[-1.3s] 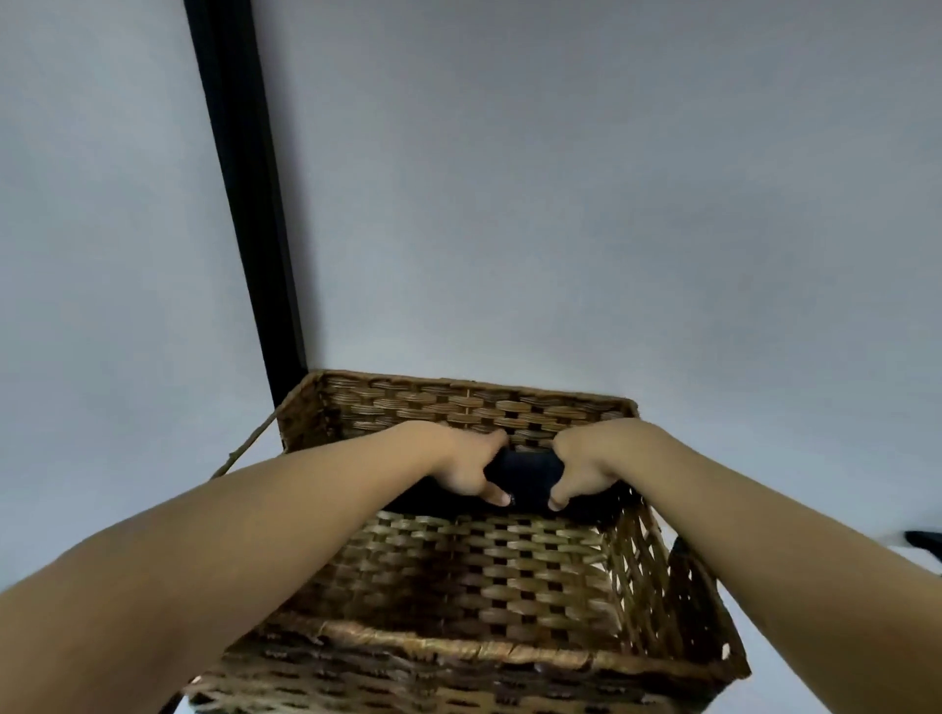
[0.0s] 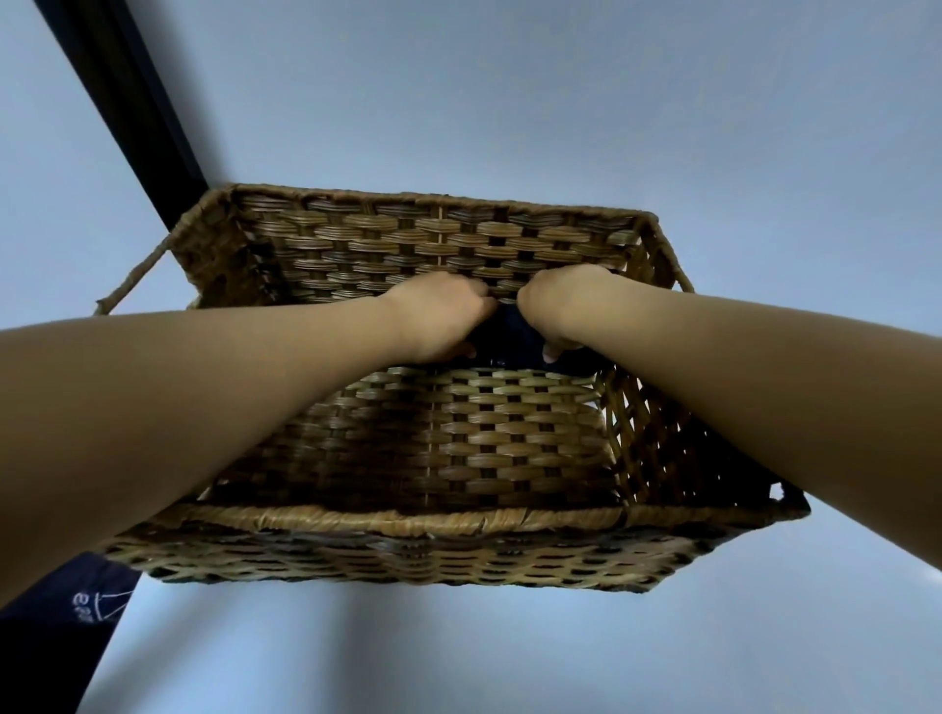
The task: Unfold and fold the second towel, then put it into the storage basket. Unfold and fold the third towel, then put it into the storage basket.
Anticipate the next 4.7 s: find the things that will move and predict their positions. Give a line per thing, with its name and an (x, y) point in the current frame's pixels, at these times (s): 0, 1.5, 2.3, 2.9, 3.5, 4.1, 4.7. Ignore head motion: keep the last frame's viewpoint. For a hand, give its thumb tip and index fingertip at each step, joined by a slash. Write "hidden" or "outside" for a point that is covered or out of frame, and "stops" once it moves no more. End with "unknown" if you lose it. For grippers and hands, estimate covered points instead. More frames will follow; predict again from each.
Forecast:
rolled navy towel: (511, 339) (532, 352) stops
left hand: (475, 348)/(479, 313) (872, 180)/(902, 25) outside outside outside outside/(911, 213) outside
right hand: (550, 358)/(538, 309) (900, 160)/(918, 60) outside outside outside outside outside

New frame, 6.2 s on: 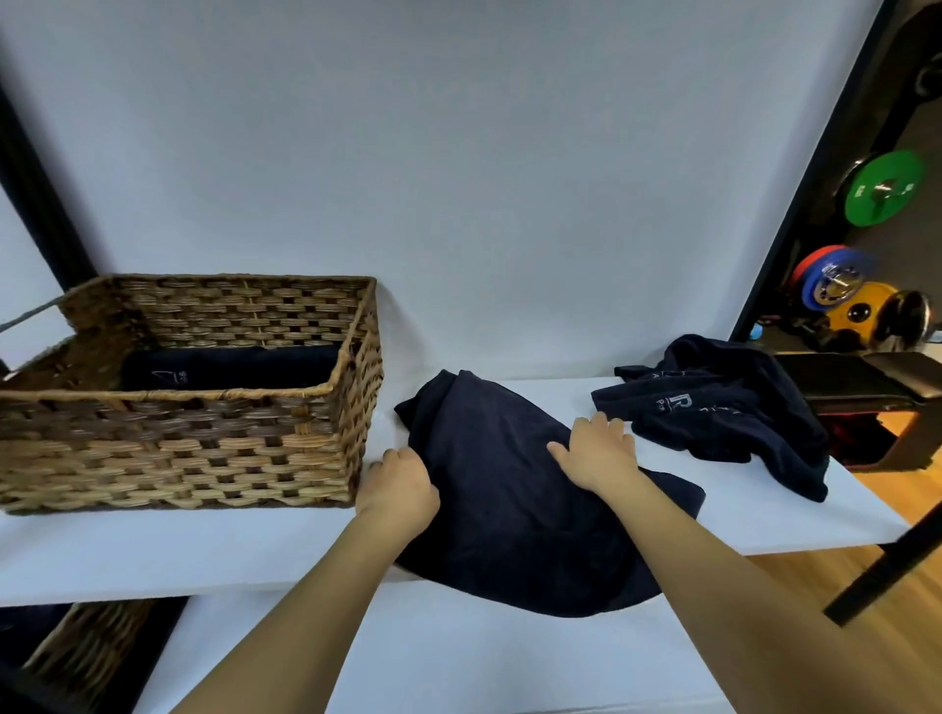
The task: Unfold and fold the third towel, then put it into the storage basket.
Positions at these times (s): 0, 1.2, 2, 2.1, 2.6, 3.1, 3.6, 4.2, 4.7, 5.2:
navy towel with white logo: (515, 501) (538, 445) (519, 494) (515, 498) outside outside outside outside outside outside
left hand: (419, 480)/(408, 466) (410, 456)/(426, 458) (374, 487)/(382, 510) (370, 495)/(381, 521) outside outside outside outside outside outside
right hand: (554, 441)/(582, 435) (609, 455)/(616, 449) (615, 538)/(654, 577) (613, 556)/(657, 587) outside outside outside outside outside outside

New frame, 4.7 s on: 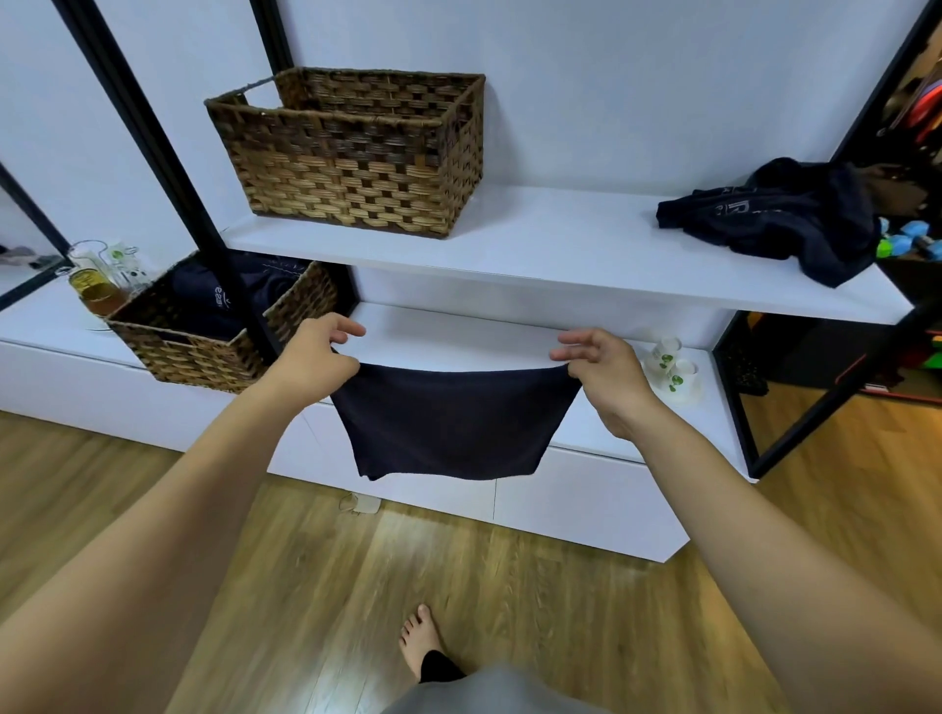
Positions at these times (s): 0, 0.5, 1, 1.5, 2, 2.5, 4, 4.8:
navy towel with white logo: (449, 420) (450, 430) (532, 288) (630, 180) (589, 131) (607, 207) (586, 228) (589, 227)
left hand: (350, 365)/(366, 332) (373, 328)/(376, 327) (517, 179)/(502, 147) (660, 10)/(650, 24) outside (661, 131)/(654, 124) (568, 148)/(573, 149) (612, 159)/(616, 163)
right hand: (578, 373)/(560, 342) (585, 396)/(571, 398) (632, 135)/(634, 174) (641, 131)/(653, 131) (675, 137)/(681, 141) (662, 129)/(657, 148) (633, 220)/(608, 210) (637, 180)/(635, 159)

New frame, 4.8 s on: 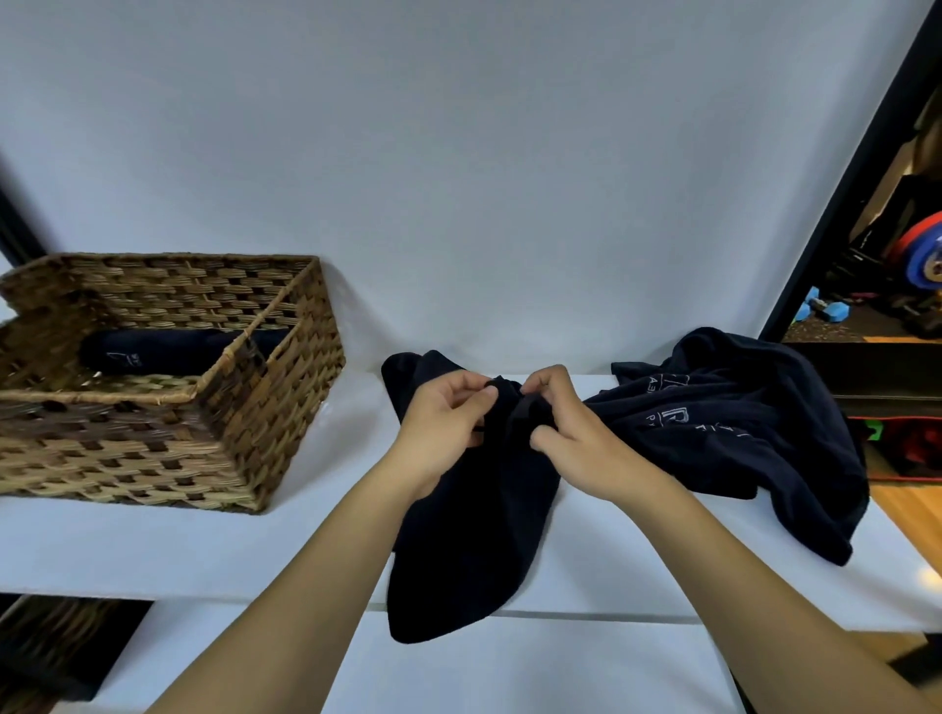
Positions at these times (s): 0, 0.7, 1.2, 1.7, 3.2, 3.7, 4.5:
navy towel with white logo: (471, 508) (462, 513) (450, 502) (411, 340) (487, 286) (501, 202) (486, 492)
left hand: (493, 390)/(500, 395) (481, 377)/(503, 382) (469, 372)/(478, 372) (263, 119)/(272, 120) (233, 104)/(232, 104) (295, 132)/(278, 118) (315, 556)/(321, 558)
right hand: (532, 425)/(525, 397) (499, 385)/(506, 391) (491, 385)/(517, 393) (529, 337)/(551, 337) (732, 109)/(729, 127) (747, 124)/(732, 149) (673, 563)/(690, 581)

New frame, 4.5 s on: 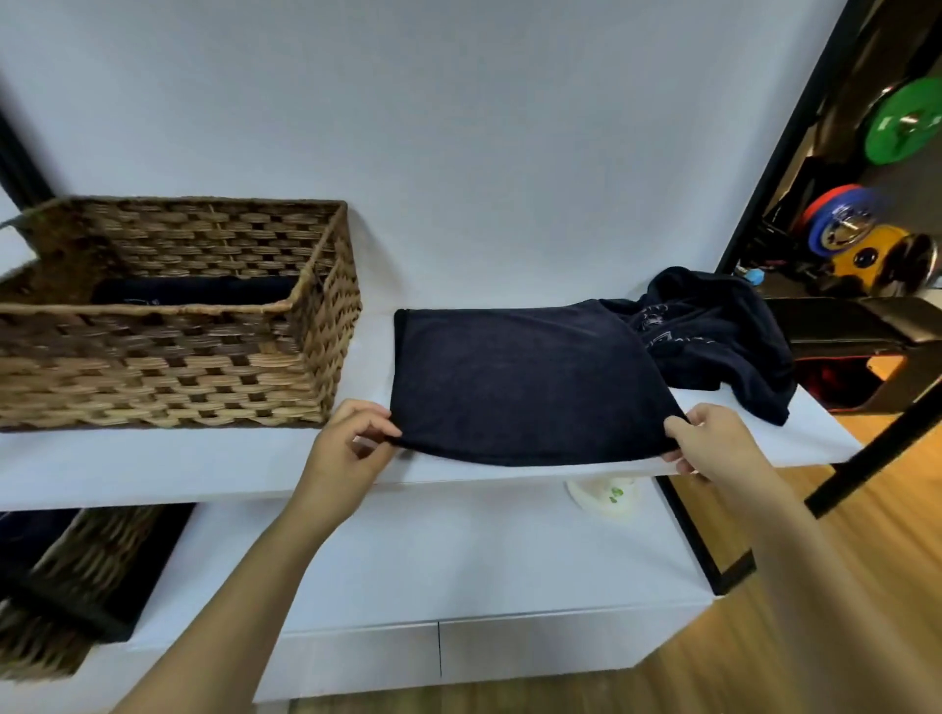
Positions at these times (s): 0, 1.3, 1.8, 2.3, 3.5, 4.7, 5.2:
navy towel with white logo: (530, 386) (469, 358) (485, 356) (477, 344) (499, 244) (477, 392) (478, 388)
left hand: (387, 451)/(402, 444) (429, 348)/(441, 336) (426, 341)/(435, 336) (391, 85)/(399, 94) (418, 278)/(435, 268) (423, 461)/(420, 462) (428, 440)/(424, 431)
right hand: (671, 427)/(685, 437) (562, 428)/(524, 403) (554, 413)/(581, 405) (610, 137)/(647, 146) (574, 278)/(569, 269) (544, 462)/(543, 453) (532, 425)/(554, 432)

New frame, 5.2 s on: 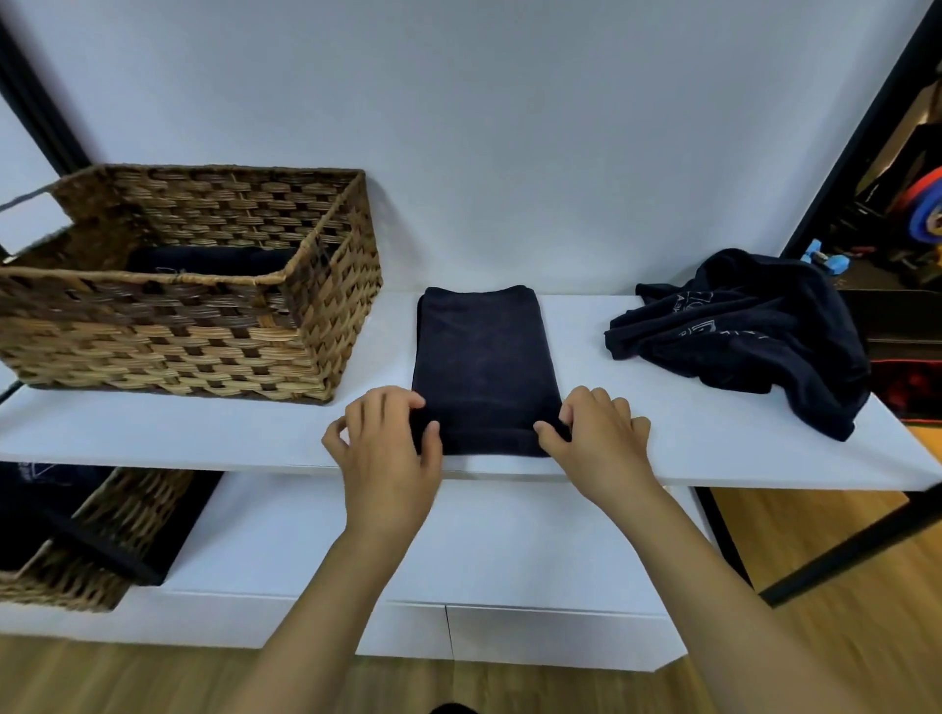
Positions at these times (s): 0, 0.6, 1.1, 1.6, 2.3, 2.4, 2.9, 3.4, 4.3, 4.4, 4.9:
navy towel with white logo: (484, 374) (482, 367) (483, 365) (485, 371) (486, 368) (487, 368) (492, 369) (488, 369) (494, 353) stops
left hand: (426, 426)/(421, 417) (499, 466)/(521, 435) (453, 446)/(453, 431) (437, 421)/(448, 428) (477, 435)/(481, 408) (481, 423)/(481, 409) (488, 385)/(474, 417) (494, 439)/(481, 413) (493, 355)/(473, 390) (492, 353)/(473, 385) (491, 397)/(481, 384)
right hand: (543, 418)/(567, 427) (516, 462)/(502, 432) (521, 428)/(524, 426) (513, 398)/(532, 416) (522, 428)/(531, 415) (528, 422)/(535, 406) (527, 392)/(542, 425) (525, 377)/(538, 411) (523, 370)/(535, 394) (526, 360)/(535, 388) (536, 357)/(544, 396)

